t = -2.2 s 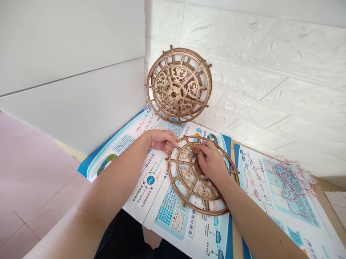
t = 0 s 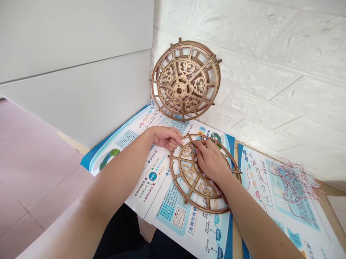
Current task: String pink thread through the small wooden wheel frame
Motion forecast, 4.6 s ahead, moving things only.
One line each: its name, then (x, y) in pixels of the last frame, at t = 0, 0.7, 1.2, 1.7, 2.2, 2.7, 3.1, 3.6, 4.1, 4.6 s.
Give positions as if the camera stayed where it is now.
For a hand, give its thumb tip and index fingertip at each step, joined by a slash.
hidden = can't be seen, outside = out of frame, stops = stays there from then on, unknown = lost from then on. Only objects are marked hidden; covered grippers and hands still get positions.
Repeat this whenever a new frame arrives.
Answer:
pink thread strand: (191, 142) (195, 142) (196, 142) (197, 144) (196, 145) (197, 146) (203, 146) (188, 158) (187, 158) (185, 158)
left hand: (184, 146)/(171, 137) (184, 145)/(170, 136) (182, 127)/(169, 125) (178, 115)/(167, 119) (178, 117)/(180, 123) (176, 113)/(176, 124) (173, 115)/(176, 113) (171, 119)/(177, 117) (175, 116)/(176, 111) (170, 121)/(175, 113)
right hand: (197, 149)/(192, 143) (200, 148)/(197, 143) (201, 150)/(198, 144) (202, 149)/(198, 146) (201, 150)/(198, 148) (202, 149)/(198, 148) (207, 147)/(204, 147) (195, 159)/(187, 161) (195, 159)/(186, 159) (192, 161)/(184, 161)

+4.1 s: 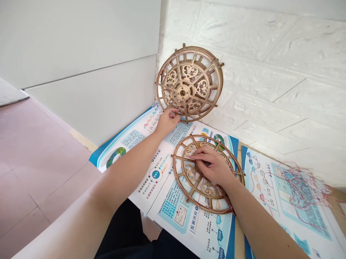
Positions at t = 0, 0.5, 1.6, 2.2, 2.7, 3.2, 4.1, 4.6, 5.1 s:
pink thread strand: (190, 158) (188, 158) (201, 154) (201, 153) (202, 152) (199, 155) stops
left hand: (179, 117)/(179, 112) (174, 122)/(179, 114) (170, 121)/(176, 116) (176, 124)/(181, 122) (177, 123)/(185, 122) (177, 126)/(183, 122) (181, 126)/(183, 121) (181, 123)/(173, 123) (187, 118)/(173, 121)
right hand: (198, 159)/(189, 159) (195, 160)/(187, 160) (209, 153)/(202, 155) (209, 152)/(203, 155) (209, 152)/(203, 154) (207, 155)/(201, 157) (204, 156)/(199, 159) stops

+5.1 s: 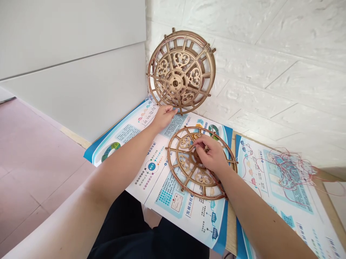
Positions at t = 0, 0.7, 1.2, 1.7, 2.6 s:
pink thread strand: (192, 146) (195, 152) (194, 171) stops
right hand: (198, 146)/(194, 147) (195, 154)/(195, 153) (200, 168)/(193, 173) (201, 168)/(194, 168) (199, 169)/(192, 168)

